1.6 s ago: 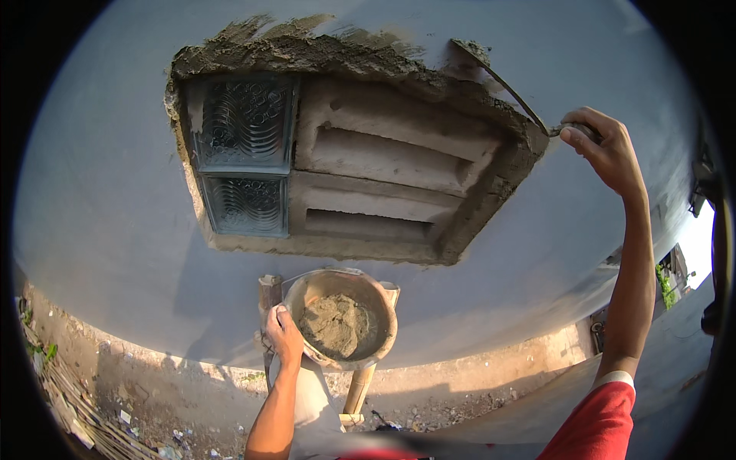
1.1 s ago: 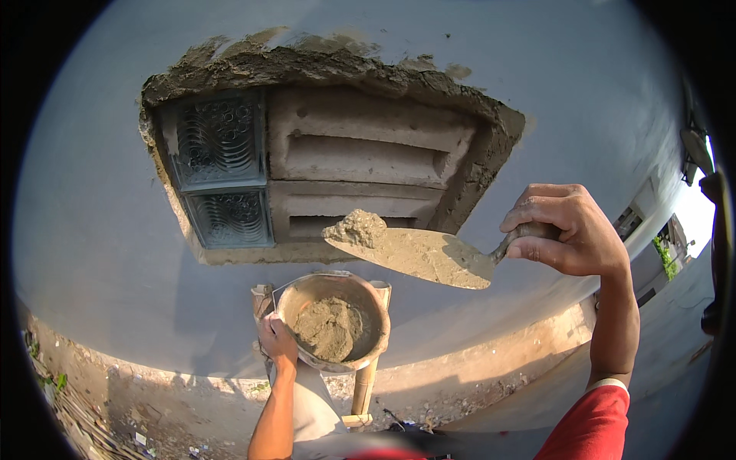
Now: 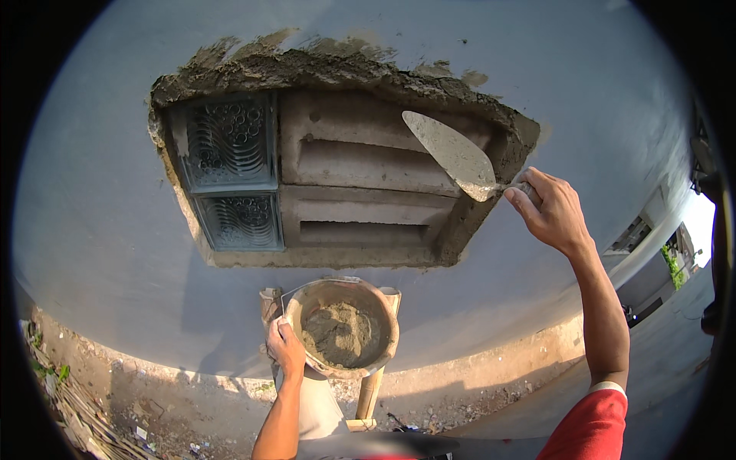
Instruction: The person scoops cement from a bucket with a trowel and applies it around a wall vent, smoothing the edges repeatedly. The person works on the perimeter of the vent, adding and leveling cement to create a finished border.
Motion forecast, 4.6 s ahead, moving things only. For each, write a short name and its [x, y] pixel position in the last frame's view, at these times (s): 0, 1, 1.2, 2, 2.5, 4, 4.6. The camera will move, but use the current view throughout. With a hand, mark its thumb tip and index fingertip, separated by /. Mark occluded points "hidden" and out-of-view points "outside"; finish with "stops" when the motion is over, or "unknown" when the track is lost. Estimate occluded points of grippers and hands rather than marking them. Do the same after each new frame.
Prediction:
steel trowel with wooden handle: [471, 172] [511, 87] [532, 92] [539, 91] [452, 245] [278, 100] [259, 90]
left hand: [282, 321]/[286, 318] [281, 320]/[286, 319] [282, 320]/[287, 318] [282, 320]/[287, 317] [244, 242]/[238, 230] [349, 29]/[384, 24] [342, 44]/[378, 24]
right hand: [511, 192]/[529, 198] [549, 122]/[560, 113] [567, 124]/[578, 118] [568, 134]/[578, 133] [463, 279]/[443, 282] [270, 129]/[241, 133] [243, 118]/[211, 126]

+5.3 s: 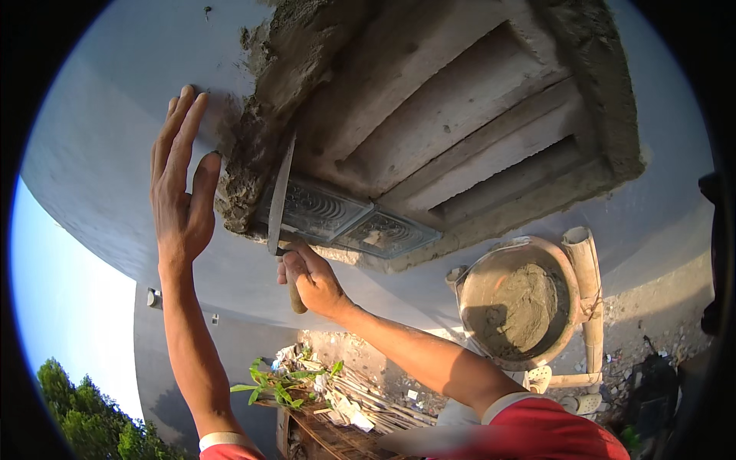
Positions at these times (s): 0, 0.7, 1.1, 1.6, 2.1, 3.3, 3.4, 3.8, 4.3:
steel trowel with wooden handle: [277, 216] [262, 211] [259, 229] [310, 169] [281, 155] [302, 128] [296, 132] [286, 170] [433, 192]
right hand: [286, 259]/[280, 263] [271, 236]/[269, 248] [268, 264]/[265, 273] [310, 211]/[305, 216] [285, 189]/[284, 198] [310, 163]/[305, 177] [302, 164]/[298, 179] [285, 207]/[283, 211] [433, 242]/[426, 257]

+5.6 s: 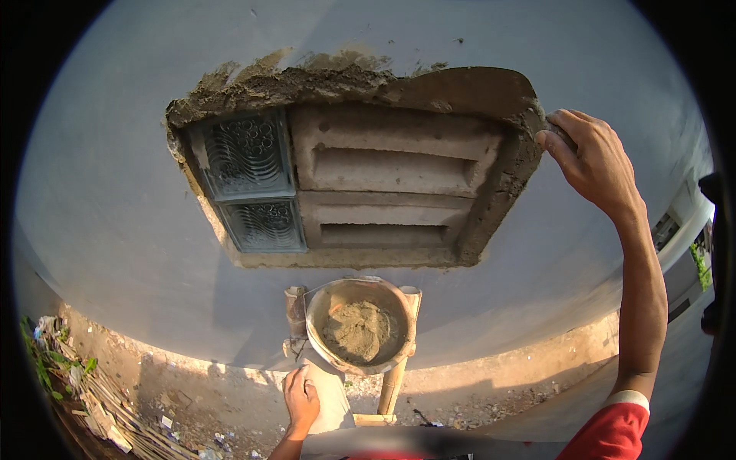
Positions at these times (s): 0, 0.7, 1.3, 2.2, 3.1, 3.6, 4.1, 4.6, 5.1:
steel trowel with wooden handle: [497, 97] [491, 95] [523, 85] [432, 303] [391, 330] [398, 309] [396, 313] [386, 331] [406, 317]
left hand: [308, 385]/[306, 367] [304, 365]/[306, 360] [305, 364]/[308, 360] [305, 363]/[306, 360] [316, 336]/[312, 330] stops
right hand: [545, 133]/[557, 140] [545, 136]/[553, 147] [569, 122]/[576, 130] [447, 327]/[455, 313] [402, 325]/[408, 323] [426, 321]/[427, 310] [418, 310]/[422, 307] [407, 325]/[413, 318] [433, 319]/[446, 315]

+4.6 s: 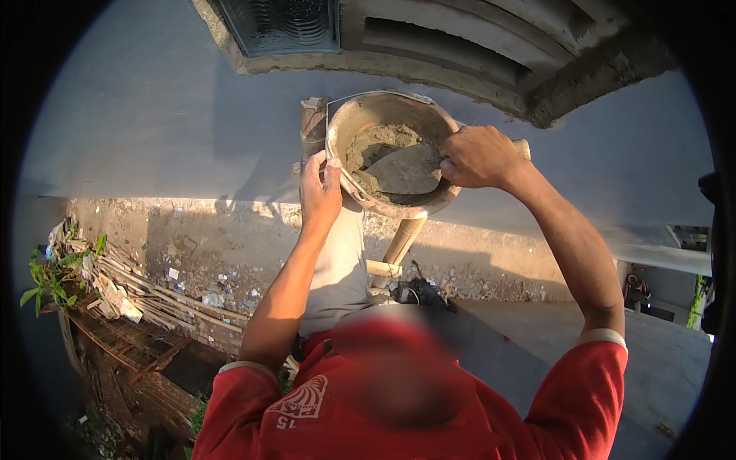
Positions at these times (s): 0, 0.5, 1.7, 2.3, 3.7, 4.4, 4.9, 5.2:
steel trowel with wooden handle: [428, 168] [455, 158] [650, 251] hidden [671, 215] [591, 143] [444, 144] [429, 141]
left hand: [338, 157]/[334, 155] [332, 160]/[330, 154] [326, 162]/[327, 158] [326, 167]/[326, 157] [321, 163]/[323, 157] [329, 163]/[330, 155] [335, 158]/[331, 153] [336, 159]/[334, 154]
right hand: [456, 167]/[464, 162] [489, 170]/[501, 171] [691, 275]/[687, 241] unknown

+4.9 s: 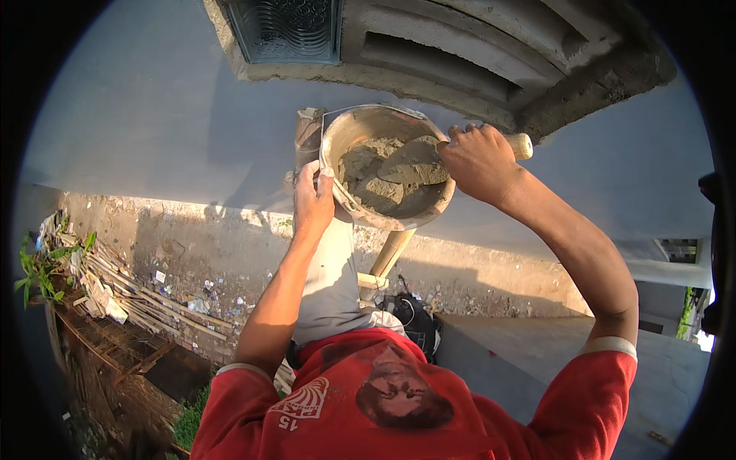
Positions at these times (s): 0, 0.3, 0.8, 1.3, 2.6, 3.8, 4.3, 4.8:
steel trowel with wooden handle: [435, 159] [420, 155] [424, 187] [547, 144] [655, 75] [652, 72] [648, 108] [604, 119]
left hand: [328, 168]/[324, 163] [329, 169]/[327, 164] [326, 170]/[323, 164] [321, 172]/[320, 164] [319, 174]/[320, 167] [319, 175]/[319, 168] [319, 173]/[318, 167] [313, 168]/[312, 166]
right hand: [459, 161]/[460, 160] [440, 161]/[443, 162] [461, 191]/[462, 181] [593, 185]/[598, 170] [684, 115]/[684, 112] [681, 123]/[684, 115] [673, 159]/[675, 155] [609, 161]/[608, 173]

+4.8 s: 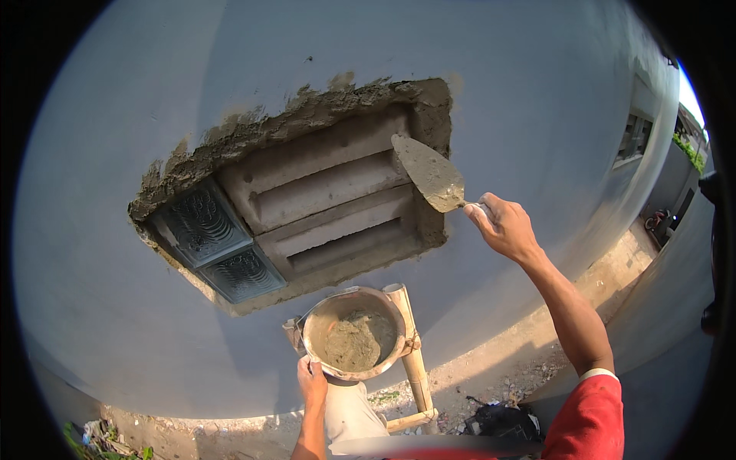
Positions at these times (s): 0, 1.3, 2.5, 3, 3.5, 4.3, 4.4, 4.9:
steel trowel with wooden handle: [445, 187] [471, 121] [390, 230] [320, 179] [289, 161] [316, 284] [353, 292] [371, 314]
right hand: [471, 210]/[484, 215] [504, 155]/[506, 147] [416, 246]/[401, 260] [333, 195]/[311, 211] [299, 181]/[276, 196] [344, 313]/[346, 318] [382, 311]/[387, 309] [389, 315]/[393, 316]

